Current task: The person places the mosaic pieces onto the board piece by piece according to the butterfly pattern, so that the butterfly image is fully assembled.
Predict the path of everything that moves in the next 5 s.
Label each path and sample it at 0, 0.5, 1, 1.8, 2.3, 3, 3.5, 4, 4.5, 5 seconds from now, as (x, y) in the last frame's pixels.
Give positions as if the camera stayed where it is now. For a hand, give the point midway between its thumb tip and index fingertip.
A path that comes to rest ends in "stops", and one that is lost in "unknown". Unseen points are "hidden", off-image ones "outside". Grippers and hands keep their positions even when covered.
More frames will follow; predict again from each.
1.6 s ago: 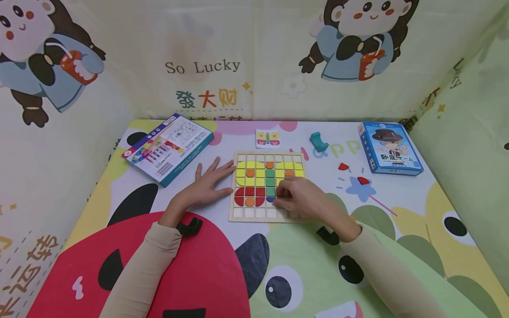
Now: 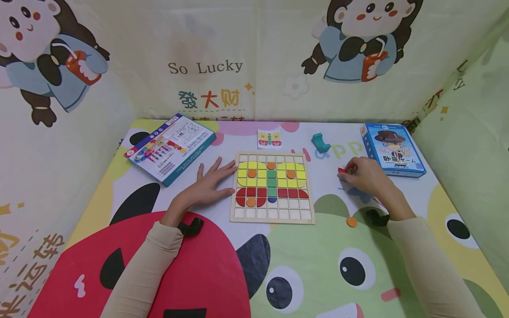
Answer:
red quarter-circle mosaic piece: (342, 170) (342, 171) (311, 187) (284, 203) stops
orange round mosaic piece: (352, 222) (352, 222) (352, 222) hidden hidden hidden (351, 221) (349, 217) (309, 203) (295, 203)
right hand: (345, 175) (346, 177) (314, 193) (285, 212) (285, 209) (308, 209) (351, 227) (347, 224) (308, 210) (292, 207)

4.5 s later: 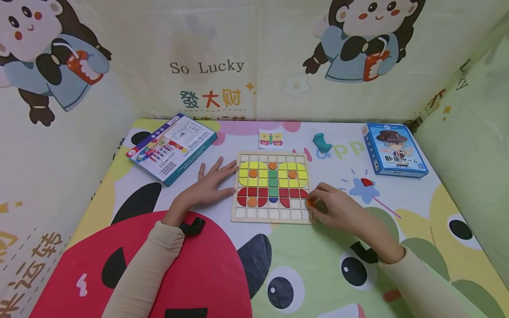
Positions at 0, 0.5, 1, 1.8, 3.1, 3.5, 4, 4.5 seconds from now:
orange round mosaic piece: (310, 203) (297, 203) stops
red quarter-circle mosaic piece: (367, 182) (367, 182) (367, 182) hidden (365, 185) (361, 189) (360, 190) (323, 198)
right hand: (309, 210) (293, 207) (293, 206) (354, 186) (369, 186) (365, 192) (360, 193) (322, 203)

